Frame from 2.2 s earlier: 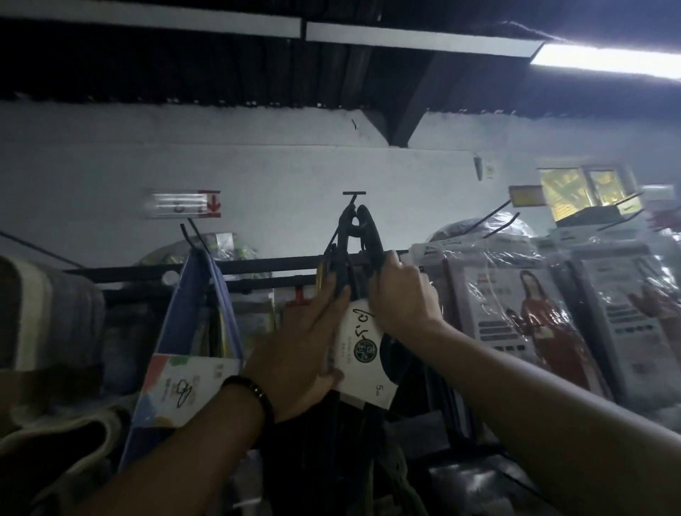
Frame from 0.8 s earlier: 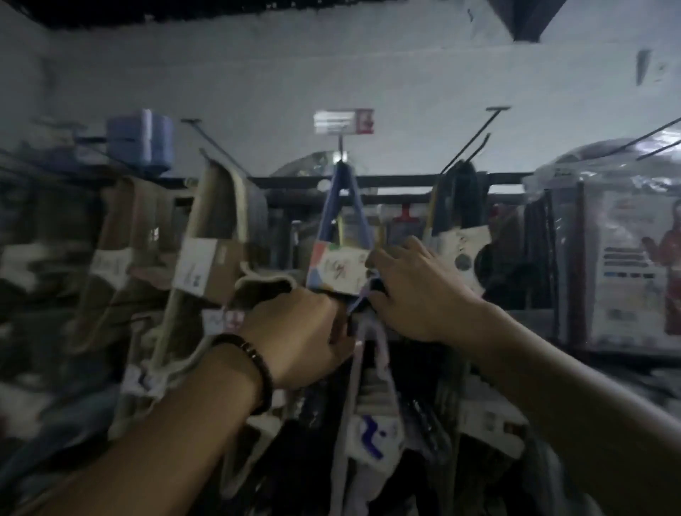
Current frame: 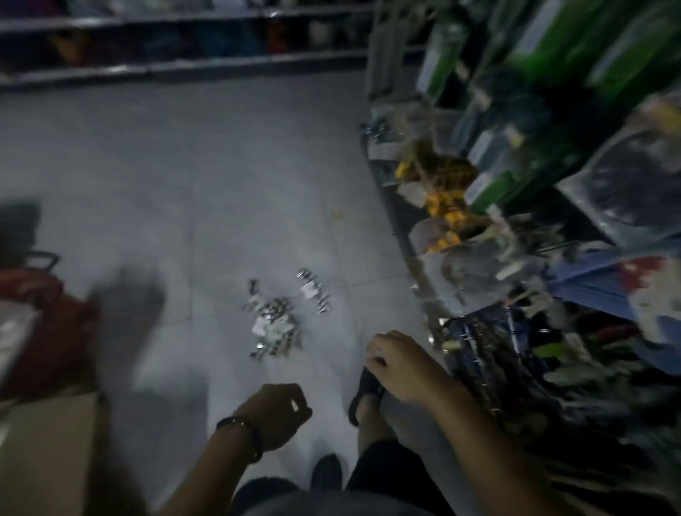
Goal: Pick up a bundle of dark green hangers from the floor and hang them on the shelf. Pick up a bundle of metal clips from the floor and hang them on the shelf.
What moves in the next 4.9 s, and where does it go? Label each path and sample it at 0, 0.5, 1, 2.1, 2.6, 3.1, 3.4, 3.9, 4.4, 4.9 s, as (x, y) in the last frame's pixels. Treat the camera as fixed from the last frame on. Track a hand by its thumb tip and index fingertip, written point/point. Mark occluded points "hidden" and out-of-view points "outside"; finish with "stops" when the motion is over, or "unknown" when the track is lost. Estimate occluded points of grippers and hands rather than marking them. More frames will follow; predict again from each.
metal clip hanger bundle: (282, 327) (282, 327) (282, 327) (299, 307) (305, 302) (289, 308) (296, 321) (293, 327) (291, 317) (298, 310)
metal clip hanger bundle: (262, 326) (262, 326) (260, 319) (286, 319) (287, 314) (288, 319) (285, 309) (283, 315) (276, 309) (275, 311)
metal clip hanger bundle: hidden (271, 331) (271, 331) (279, 320) (281, 318) hidden hidden hidden hidden hidden
left hand: (310, 410)/(304, 413) (280, 324)/(280, 330) (270, 332)/(266, 336) (303, 332)/(298, 333) (297, 328)/(291, 329) (301, 340)/(298, 333) (292, 309)/(276, 310) (290, 318)/(280, 305) (282, 312)/(275, 299) (282, 307)/(282, 297)
right hand: (368, 361)/(371, 354) (312, 300)/(316, 303) (290, 329)/(292, 332) (304, 311)/(298, 313) (308, 309)/(299, 312) (297, 313)/(295, 320) (296, 325)/(298, 323) (287, 329)/(294, 326) (293, 320)/(296, 320) (304, 318)/(306, 312)

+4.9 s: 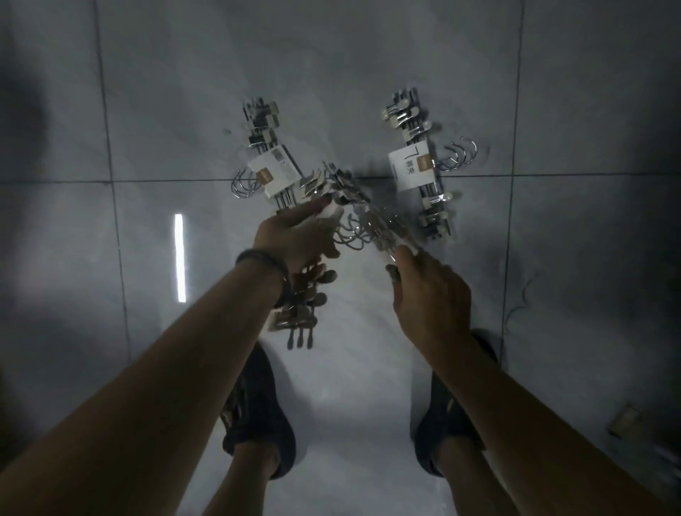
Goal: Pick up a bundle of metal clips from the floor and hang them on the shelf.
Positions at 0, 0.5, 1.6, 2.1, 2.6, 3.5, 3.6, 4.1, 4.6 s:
metal clip hanger bundle: (380, 234) (388, 239) (419, 273) (400, 341) (376, 314) hidden hidden hidden hidden
metal clip hanger bundle: (311, 250) (332, 263) (298, 285) (342, 329) (274, 308) hidden hidden hidden hidden
metal clip hanger bundle: hidden hidden hidden (365, 348) (307, 315) hidden hidden hidden hidden
left hand: (338, 242)/(341, 204) (354, 218)/(354, 213) (305, 275)/(295, 264) (358, 345)/(328, 286) (307, 318)/(254, 277) unknown
right hand: (396, 272)/(405, 257) (415, 275)/(428, 274) (435, 317)/(429, 306) (425, 319)/(404, 336) (399, 357)/(392, 330) unknown

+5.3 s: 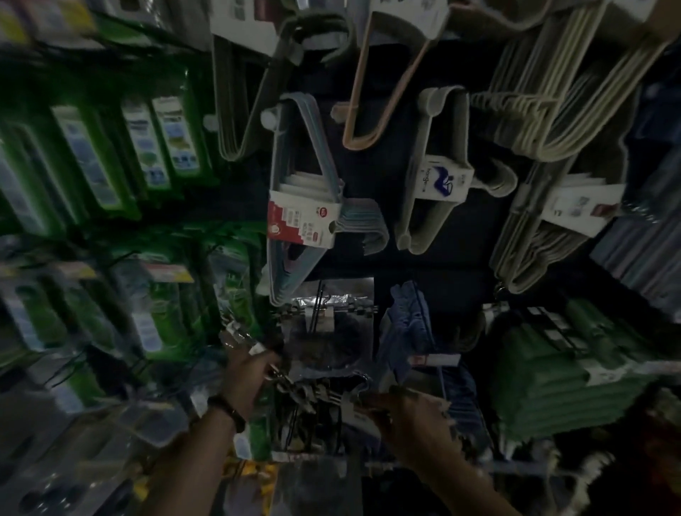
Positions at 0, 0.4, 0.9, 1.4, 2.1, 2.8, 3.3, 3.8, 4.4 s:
metal clip hanger bundle: (361, 411) (344, 394) (322, 350) (322, 324) (317, 318) stops
metal clip hanger bundle: (253, 351) (264, 333) (274, 329) (279, 333) (258, 334) (254, 351) (276, 366) (290, 366) (333, 406)
left hand: (281, 354)/(284, 347) (285, 344)/(295, 322) (285, 335)/(293, 315) (303, 338)/(288, 305) (297, 335)/(290, 320) (263, 365)/(264, 355) (278, 368)/(283, 358) (295, 375)/(297, 362) (293, 347)/(296, 348)
right hand: (364, 410)/(355, 392) (351, 398)/(334, 384) (334, 352)/(329, 343) (331, 326)/(327, 318) (338, 314)/(336, 313) (311, 374)/(307, 363) (337, 371)/(333, 376) (314, 370)/(314, 361) (351, 408)/(348, 401)

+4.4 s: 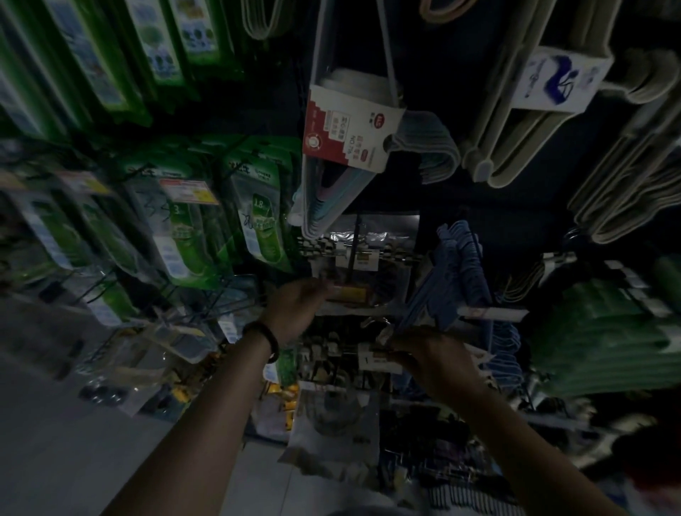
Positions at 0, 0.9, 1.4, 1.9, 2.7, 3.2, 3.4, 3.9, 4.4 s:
metal clip hanger bundle: (378, 356) (356, 294) (350, 260) (356, 259) stops
left hand: (330, 287)/(334, 289) (333, 267)/(334, 265) (335, 277)/(336, 273) (324, 309)/(324, 301) outside outside outside outside outside
right hand: (391, 355)/(386, 348) (369, 304)/(370, 294) (368, 264)/(371, 263) (351, 326)/(358, 323) outside outside outside outside outside

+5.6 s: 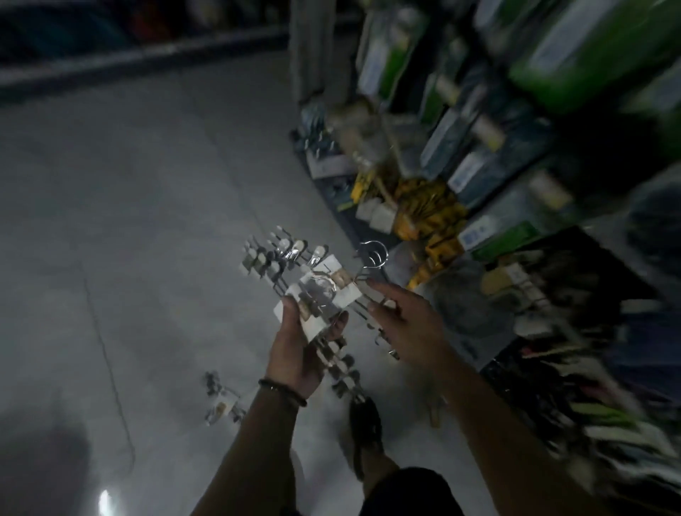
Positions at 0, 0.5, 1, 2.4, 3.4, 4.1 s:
metal clip hanger bundle: (336, 281) (590, 314) outside outside outside outside
metal clip hanger bundle: (301, 312) (486, 334) outside outside outside outside
left hand: (293, 292)/(323, 289) (522, 335)/(553, 351) outside outside outside outside
right hand: (371, 303)/(365, 284) (654, 358)/(654, 332) outside outside outside outside

